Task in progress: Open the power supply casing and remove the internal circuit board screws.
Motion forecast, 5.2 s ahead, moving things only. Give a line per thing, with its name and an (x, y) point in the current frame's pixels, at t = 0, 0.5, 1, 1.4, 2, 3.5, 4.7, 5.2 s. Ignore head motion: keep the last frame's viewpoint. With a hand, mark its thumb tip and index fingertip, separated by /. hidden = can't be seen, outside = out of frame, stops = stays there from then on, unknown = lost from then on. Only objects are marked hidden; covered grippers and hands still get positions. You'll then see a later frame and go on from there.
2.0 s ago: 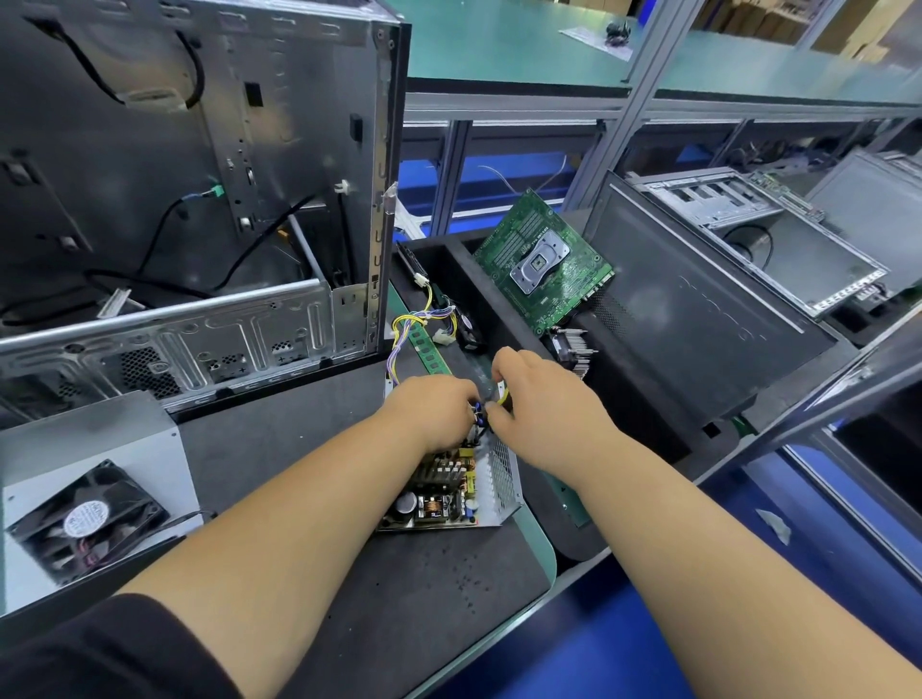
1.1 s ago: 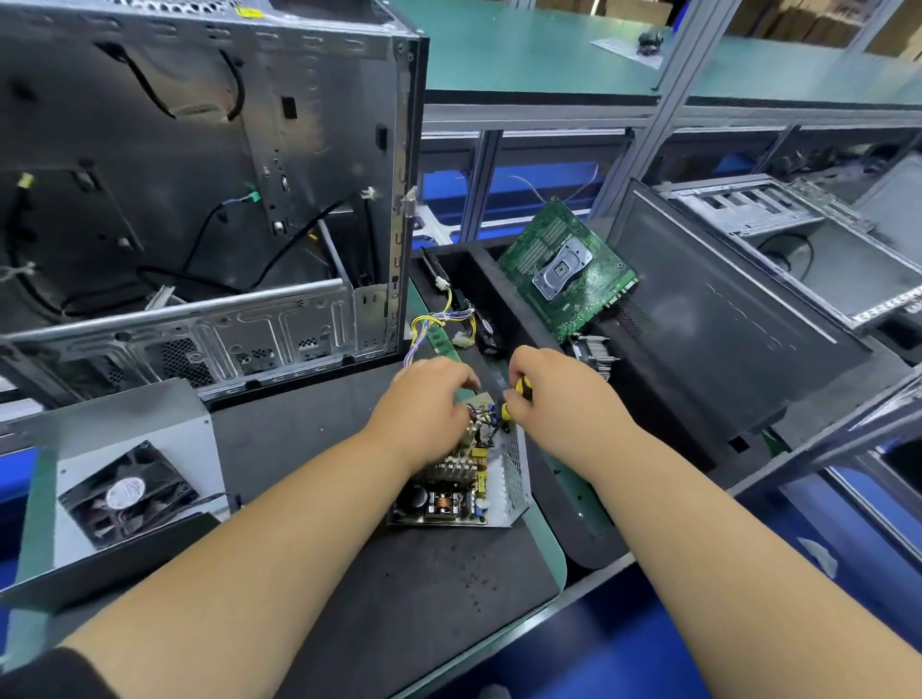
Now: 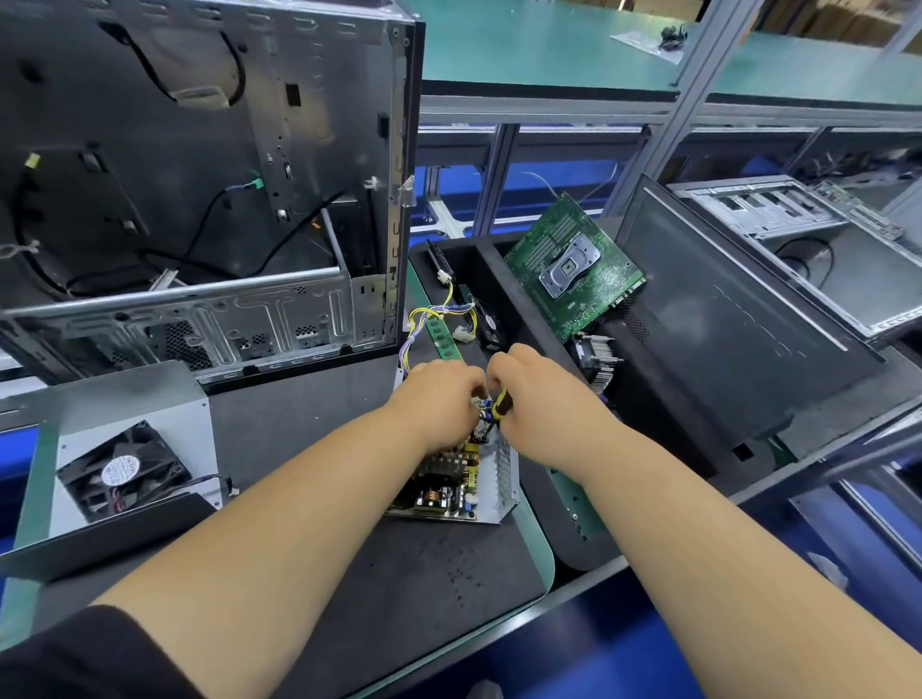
yellow and black screwdriver: (498, 402) (506, 401) (498, 404) (505, 398) (510, 399) (532, 392) (533, 387) (528, 393)
left hand: (468, 402)/(485, 392) (463, 398)/(481, 392) (463, 399)/(480, 393) (462, 401)/(480, 394) (461, 402)/(479, 394) (487, 417)/(488, 390) (477, 396)/(478, 370) (476, 395)/(476, 371)
right hand: (507, 406)/(496, 386) (490, 399)/(490, 364) (487, 384)/(496, 373) (501, 399)/(492, 376) (500, 393)/(492, 373) (525, 387)/(518, 373) (493, 371)/(498, 376) (493, 372)/(497, 379)

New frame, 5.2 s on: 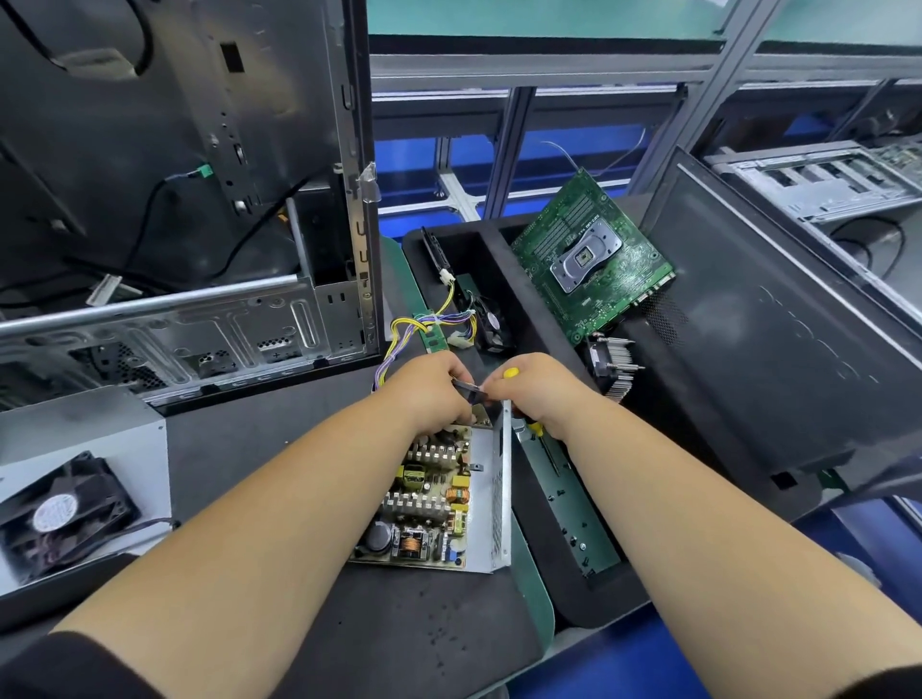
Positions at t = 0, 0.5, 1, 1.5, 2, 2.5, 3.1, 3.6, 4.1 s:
yellow and black screwdriver: (530, 415) (511, 402) (560, 400) (577, 369) (547, 477) (495, 521) (490, 538) (485, 547) (481, 526)
power supply circuit board with wires: (421, 499) (421, 499) (421, 499) (421, 499) (449, 482) (432, 462) stops
metal power supply casing base: (483, 497) (482, 497) (473, 496) (484, 496) (494, 527) (475, 543) stops
left hand: (470, 418)/(469, 390) (470, 419)/(470, 390) (455, 433)/(474, 412) (460, 420)/(492, 376) (435, 540)/(462, 465) (457, 571)/(441, 482) (456, 566)/(439, 483) (463, 575)/(440, 488) (460, 574)/(436, 488)
right hand: (490, 391)/(495, 397) (498, 421)/(484, 426) (540, 426)/(543, 415) (568, 356)/(570, 355) (534, 450)/(544, 458) (479, 515)/(489, 510) (475, 531)/(484, 519) (462, 500)/(486, 506) (434, 530)/(473, 511)

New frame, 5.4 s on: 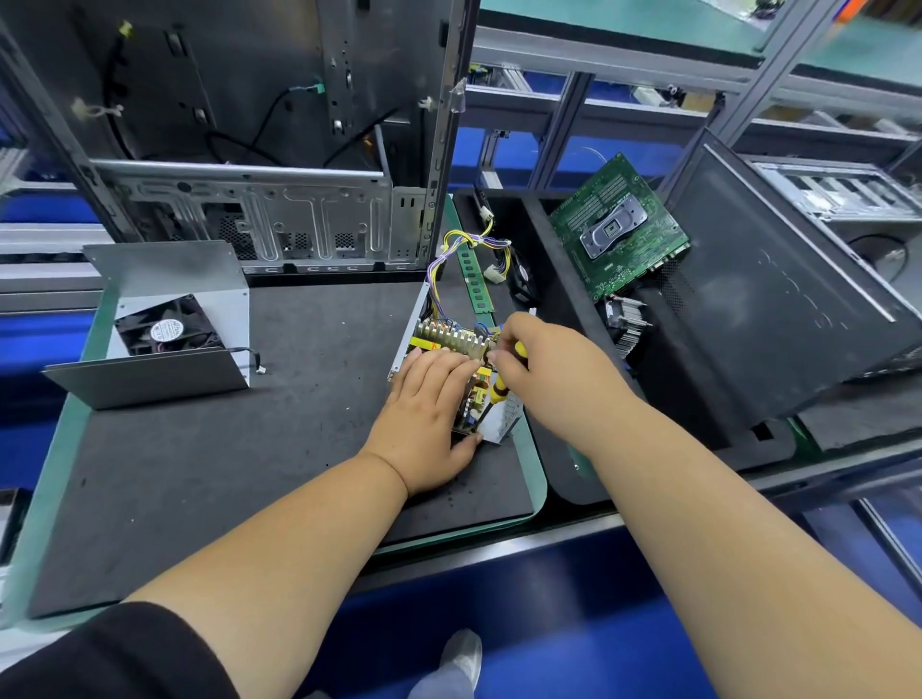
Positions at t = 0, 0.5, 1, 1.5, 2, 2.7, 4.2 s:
yellow and black screwdriver: (504, 378) (506, 381) (507, 381) (508, 383) (509, 383) (511, 378) (524, 373)
right hand: (491, 346)/(506, 348) (489, 350)/(507, 348) (491, 351)/(505, 346) (494, 351)/(510, 344) (494, 351)/(509, 345) (497, 366)/(504, 352) (507, 373)/(520, 373)

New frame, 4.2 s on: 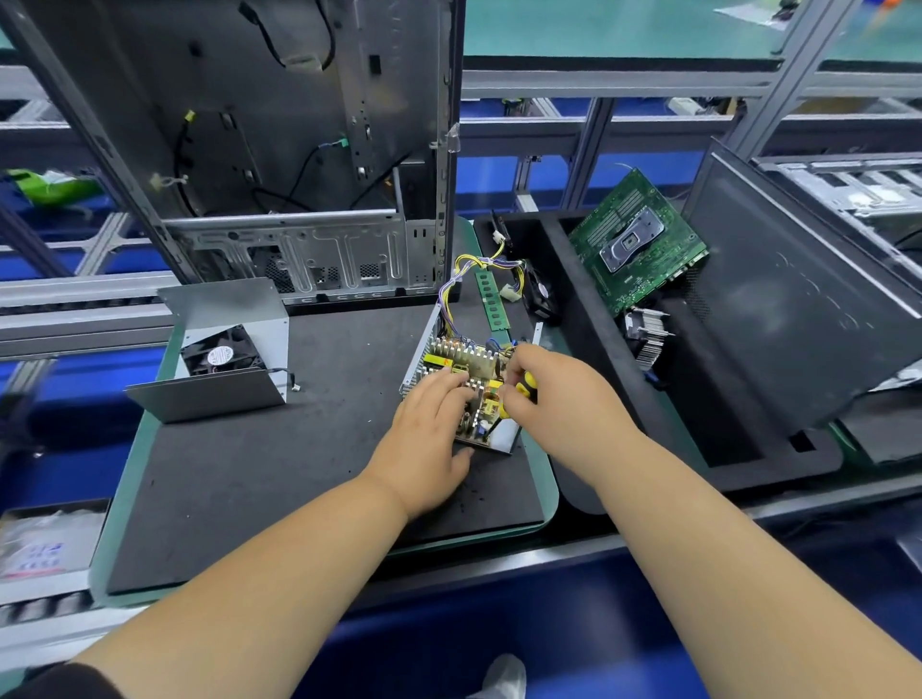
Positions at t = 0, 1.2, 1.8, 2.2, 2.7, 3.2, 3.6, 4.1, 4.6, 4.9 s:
yellow and black screwdriver: (519, 383) (689, 309) (618, 293) (483, 335) (420, 378) (413, 380) (411, 383) (411, 388) (409, 388) (410, 376)
power supply circuit board with wires: (470, 386) (465, 373) (493, 377) (457, 414) stops
metal power supply casing base: (494, 425) (465, 375) (532, 381) (479, 384) (436, 416) stops
left hand: (468, 447)/(471, 390) (613, 369)/(599, 380) (484, 352)/(477, 316) (406, 426)/(394, 382) (408, 426)/(405, 409) stops
right hand: (503, 384)/(515, 383) (698, 287)/(708, 301) (618, 273)/(631, 281) (469, 323)/(483, 327) (409, 368)/(423, 364) (411, 376)/(406, 368) (401, 364)/(414, 361) (392, 361)/(419, 356) (387, 361)/(419, 356) (406, 365)/(406, 355)

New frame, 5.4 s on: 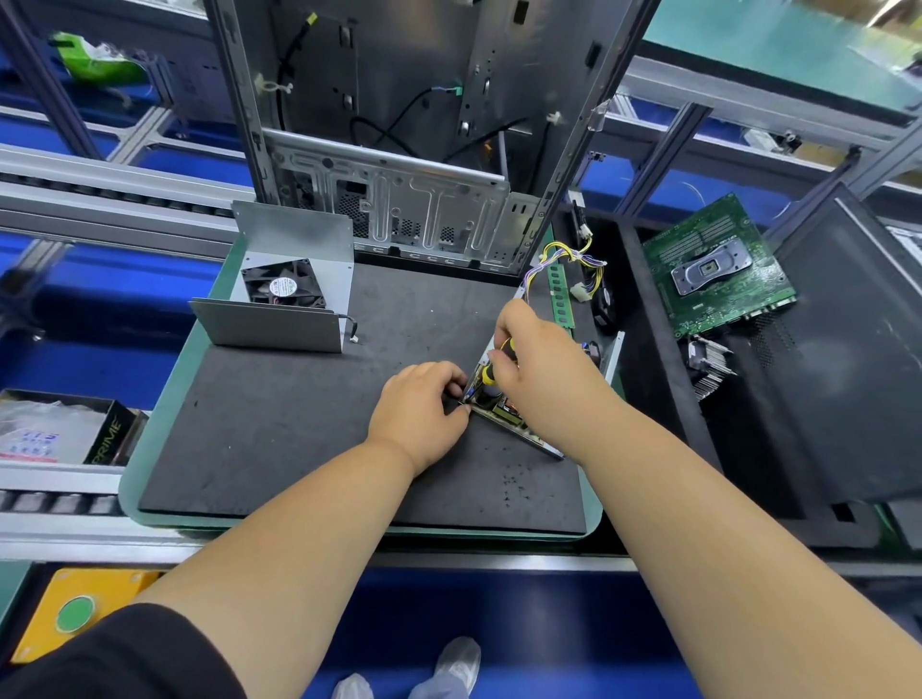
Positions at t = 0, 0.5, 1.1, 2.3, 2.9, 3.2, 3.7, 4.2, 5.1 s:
yellow and black screwdriver: (496, 365) (499, 367) (499, 369) (501, 369) (498, 373) (494, 367) (497, 370) (498, 374) (596, 360)
metal power supply casing base: (516, 418) (517, 416) (515, 420) (514, 420) (514, 421) (513, 421) (513, 420) (512, 420) (554, 388)
left hand: (464, 408)/(466, 392) (465, 407)/(464, 391) (465, 407)/(466, 392) (466, 408)/(466, 392) (466, 408)/(466, 391) (466, 407)/(466, 392) (466, 406)/(466, 390) (466, 407)/(465, 390) (500, 381)/(490, 345)
right hand: (496, 350)/(502, 344) (487, 355)/(506, 348) (502, 355)/(511, 343) (488, 350)/(511, 350) (484, 342)/(512, 348) (504, 360)/(500, 345) (508, 364)/(505, 344) (507, 369)/(509, 348) (610, 343)/(620, 355)

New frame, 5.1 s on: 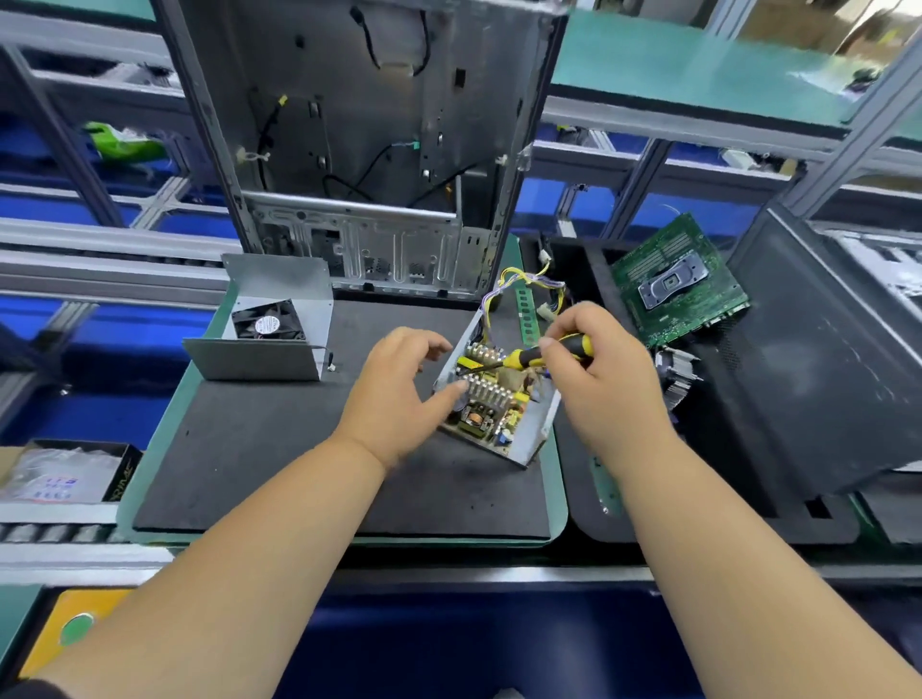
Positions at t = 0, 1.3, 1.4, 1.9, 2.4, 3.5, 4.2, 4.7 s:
yellow and black screwdriver: (532, 356) (698, 396) (690, 400) (676, 406) hidden hidden hidden hidden
power supply circuit board with wires: (493, 396) (493, 396) (493, 396) (493, 396) (493, 396) (519, 343) (520, 291) (522, 353)
metal power supply casing base: (511, 412) (511, 412) (511, 412) (511, 412) (528, 402) (485, 404) (401, 380) (399, 359)
left hand: (460, 384)/(448, 352) (665, 395)/(656, 377) (658, 389)/(654, 372) (614, 376)/(620, 360) (488, 340)/(475, 323) (463, 333)/(474, 307) (381, 300)/(440, 290) (364, 288)/(421, 285)
right hand: (545, 341)/(551, 350) (692, 402)/(716, 402) (683, 410)/(703, 407) (669, 423)/(691, 415) (598, 350)/(613, 336) (529, 356)/(545, 317) (530, 291)/(542, 252) (533, 350)/(518, 303)

